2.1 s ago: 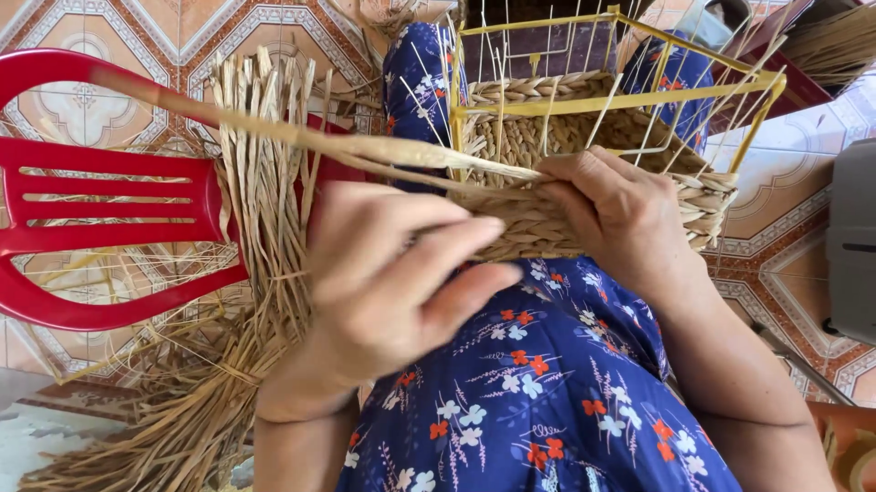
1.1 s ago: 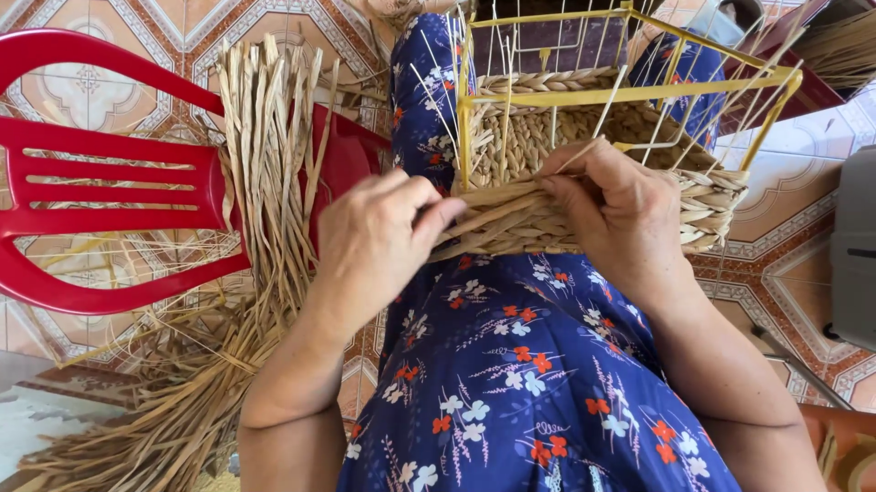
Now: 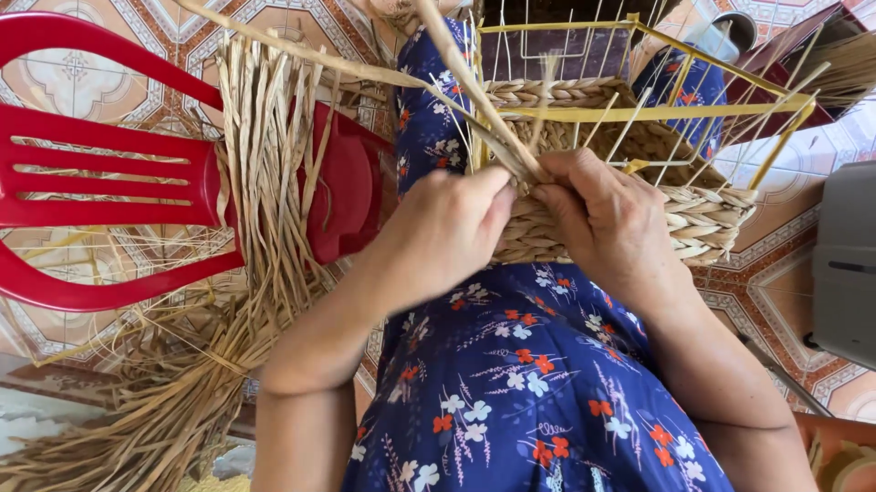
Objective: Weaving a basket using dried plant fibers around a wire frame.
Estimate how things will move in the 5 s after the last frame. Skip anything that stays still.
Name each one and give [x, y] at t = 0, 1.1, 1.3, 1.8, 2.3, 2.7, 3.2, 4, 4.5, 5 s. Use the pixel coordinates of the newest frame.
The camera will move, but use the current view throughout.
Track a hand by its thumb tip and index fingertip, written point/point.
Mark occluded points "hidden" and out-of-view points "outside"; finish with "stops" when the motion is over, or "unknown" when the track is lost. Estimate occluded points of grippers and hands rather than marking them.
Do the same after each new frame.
woven basket with yellow wire frame: [616, 150] [615, 148] [617, 144] [621, 150] [625, 154] [620, 157] [609, 146] [615, 143] [619, 152] [665, 133]
left hand: [512, 190]/[512, 191] [495, 254]/[479, 209] [471, 228]/[468, 203] [499, 260]/[470, 212] [474, 166]/[491, 135] [463, 147]/[478, 141] [426, 153]/[444, 161] [423, 225]/[433, 223] [470, 192]/[466, 175] [481, 155]/[486, 138]
right hand: [541, 187]/[547, 164] [548, 180]/[547, 148] [541, 199]/[533, 168] [510, 187]/[517, 161] [520, 214]/[504, 174] [514, 212]/[498, 179] [655, 189]/[639, 195] [567, 209]/[561, 178] [522, 194]/[510, 149] [593, 168]/[614, 137]

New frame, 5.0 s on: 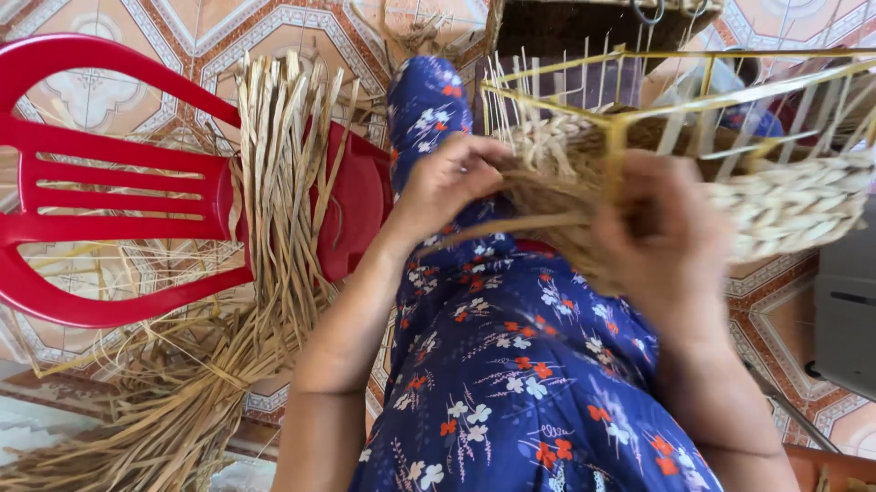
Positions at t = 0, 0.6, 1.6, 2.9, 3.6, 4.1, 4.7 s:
woven basket with yellow wire frame: [677, 167] [598, 148] [598, 149] [581, 153] [582, 150] [588, 145] [602, 168]
left hand: [496, 179]/[500, 161] [449, 152]/[431, 114] [661, 225]/[667, 214] [670, 196]/[686, 182] [756, 263]/[788, 247] [666, 192]/[661, 170] [254, 126]/[252, 116]
right hand: [607, 198]/[628, 170] [754, 181]/[765, 162] [734, 198]/[745, 188] [739, 187]/[741, 189] [738, 178]/[730, 169] [730, 181]/[739, 179] [757, 205]/[745, 189]

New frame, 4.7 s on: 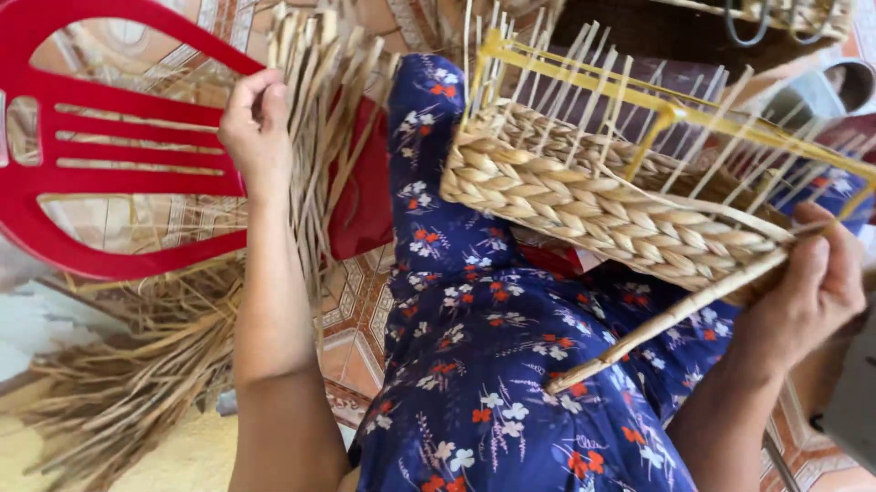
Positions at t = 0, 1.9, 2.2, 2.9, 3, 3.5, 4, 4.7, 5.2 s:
woven basket with yellow wire frame: [643, 171] [640, 171] [622, 172] [628, 151] [631, 150] [623, 149] [632, 154] [633, 154] [640, 152]
long dried fiber strand: hidden hidden [230, 110] [597, 228] [599, 227] [580, 214] [571, 218] hidden hidden
right hand: [815, 238]/[804, 217] [809, 254]/[796, 246] [784, 249]/[776, 233] [777, 244]/[787, 249] [773, 252]/[784, 258] [771, 248]/[785, 257] [828, 216]/[826, 213] [756, 217]/[763, 215] [740, 214]/[747, 211]

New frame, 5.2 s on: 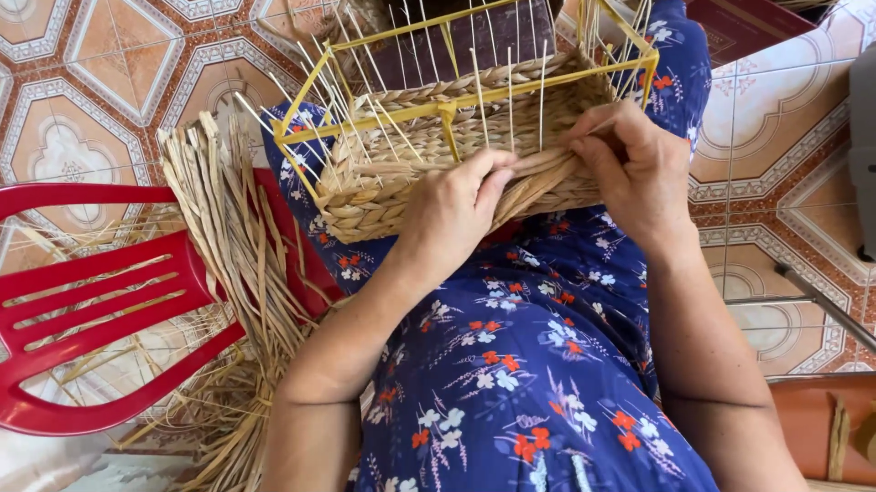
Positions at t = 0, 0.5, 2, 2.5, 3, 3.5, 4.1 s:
left hand: [510, 172]/[509, 154] [530, 189]/[539, 150] [500, 181]/[477, 172] [513, 174]/[515, 160] [528, 198]/[520, 170] [537, 196]/[528, 185] [509, 225]/[497, 163]
right hand: [577, 139]/[579, 135] [600, 132]/[600, 120] [555, 142]/[562, 134] [569, 148]/[571, 134] [542, 153]/[545, 140] [547, 143]/[541, 135] [537, 145]/[543, 140]

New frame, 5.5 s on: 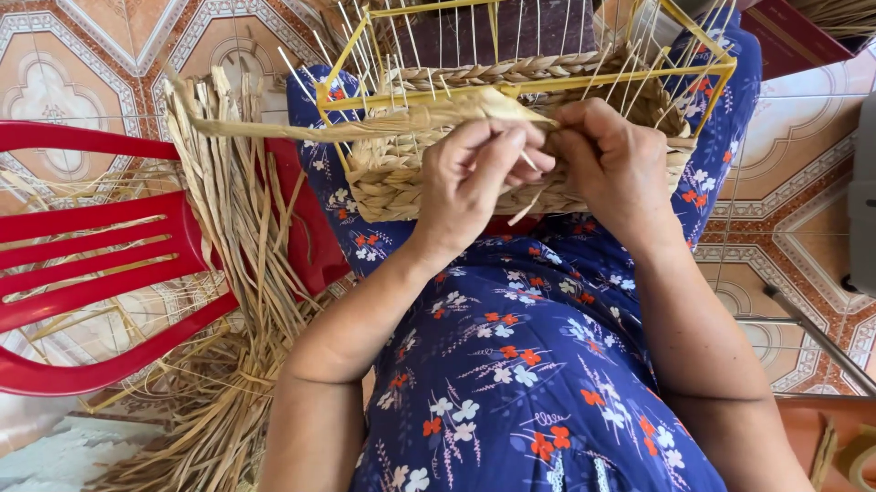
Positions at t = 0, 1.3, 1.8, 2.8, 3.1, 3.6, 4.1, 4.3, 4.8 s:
woven basket with yellow wire frame: [517, 112] [521, 110] [532, 114] [530, 109] [534, 115] stops
short dried fiber strand: hidden hidden hidden hidden hidden hidden [289, 192] [300, 189] [275, 171]
left hand: [522, 142]/[535, 128] [497, 191]/[469, 162] [499, 148]/[496, 133] [338, 163]/[331, 152] [453, 236]/[422, 198] [453, 200]/[428, 166] [268, 178]/[261, 171] [298, 203]/[287, 199] [274, 196]/[264, 192]
right hand: [562, 132]/[560, 119] [522, 152]/[529, 129] [530, 139]/[533, 136] [568, 148]/[566, 127] [570, 147]/[566, 136] [561, 151]/[557, 129] [645, 151]/[639, 146] [634, 146]/[628, 150] [633, 148]/[625, 149]

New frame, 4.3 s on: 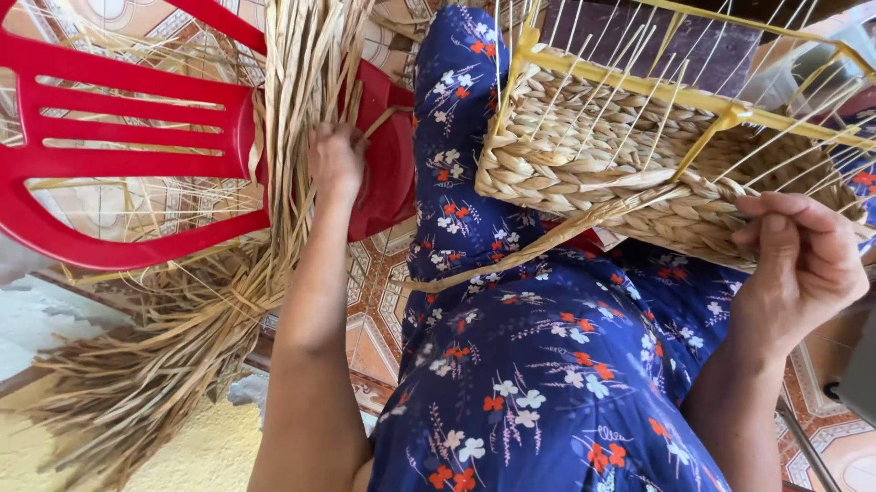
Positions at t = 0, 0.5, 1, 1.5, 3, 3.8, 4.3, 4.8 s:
woven basket with yellow wire frame: [677, 144] [681, 141] [690, 139] stops
short dried fiber strand: [370, 130] [349, 102] [471, 149] [501, 172] [549, 201] [437, 187] [533, 195] [542, 186]
left hand: [363, 142]/[354, 135] [339, 127]/[330, 119] [444, 209]/[435, 204] [511, 180]/[521, 146] [593, 217]/[624, 136] [594, 220]/[619, 198] [661, 186]/[674, 164] [662, 166]/[658, 149]
right hand: [779, 206]/[771, 207] [777, 207]/[767, 205] [522, 221]/[490, 197] [494, 237]/[498, 233] [581, 207]/[580, 178] [694, 189]/[696, 178] [671, 178]/[683, 152] [712, 164]/[733, 149]

